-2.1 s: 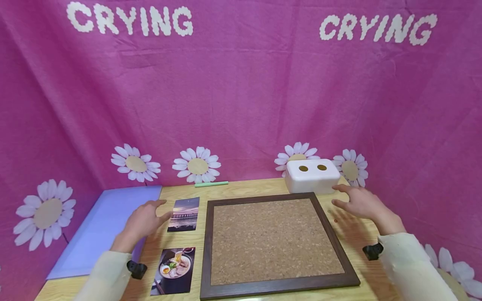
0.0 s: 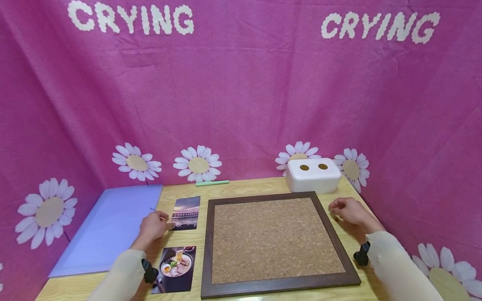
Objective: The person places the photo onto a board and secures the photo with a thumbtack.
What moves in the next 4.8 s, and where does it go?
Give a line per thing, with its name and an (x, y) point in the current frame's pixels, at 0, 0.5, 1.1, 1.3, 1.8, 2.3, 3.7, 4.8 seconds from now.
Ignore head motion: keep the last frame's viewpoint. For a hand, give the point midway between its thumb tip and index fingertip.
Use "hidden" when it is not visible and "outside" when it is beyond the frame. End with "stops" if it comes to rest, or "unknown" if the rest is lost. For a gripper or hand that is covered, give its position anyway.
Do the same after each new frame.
sunset bridge photo: (185, 213) (184, 213) (180, 212) (180, 212) (186, 210) (198, 213) (235, 235) (240, 238)
green thumbtack: (330, 210) (330, 210) (333, 210) (335, 208) (334, 206) (324, 203) (290, 207) (253, 218)
left hand: (177, 219) (177, 219) (174, 219) (175, 218) (178, 216) (190, 218) (226, 231) (232, 237)
right hand: (329, 208) (329, 208) (333, 207) (334, 205) (332, 201) (324, 198) (291, 202) (255, 215)

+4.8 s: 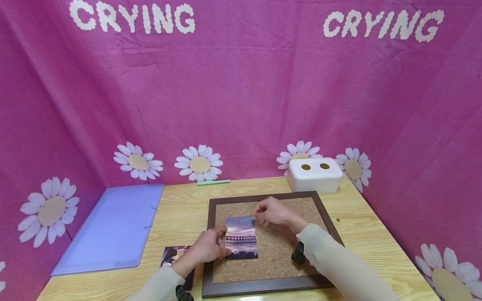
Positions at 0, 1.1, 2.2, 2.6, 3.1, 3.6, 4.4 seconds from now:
green thumbtack: (255, 217) (242, 220) stops
left hand: (233, 236) (233, 238) (234, 238) (234, 239) (233, 237) (217, 238) (177, 250)
right hand: (256, 214) (244, 216) (244, 215) (244, 216) (250, 212) (268, 208) (298, 203)

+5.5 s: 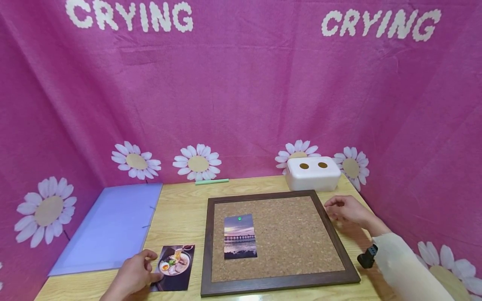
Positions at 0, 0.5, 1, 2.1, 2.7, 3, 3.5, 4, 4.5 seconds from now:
ramen bowl photo: (173, 268) (172, 266) (172, 261) (215, 233) (249, 229) (262, 227) (278, 225) (285, 225) (288, 229)
reddish thumbtack: (336, 218) (336, 218) (335, 217) (333, 199) (320, 197) (314, 198) (310, 201) (304, 205) (296, 211)
left hand: (167, 261) (164, 260) (163, 257) (206, 229) (238, 224) (251, 222) (267, 219) (275, 220) (276, 220)
right hand: (325, 205) (333, 210) (336, 215) (332, 195) (320, 194) (314, 196) (311, 197) (304, 201) (296, 208)

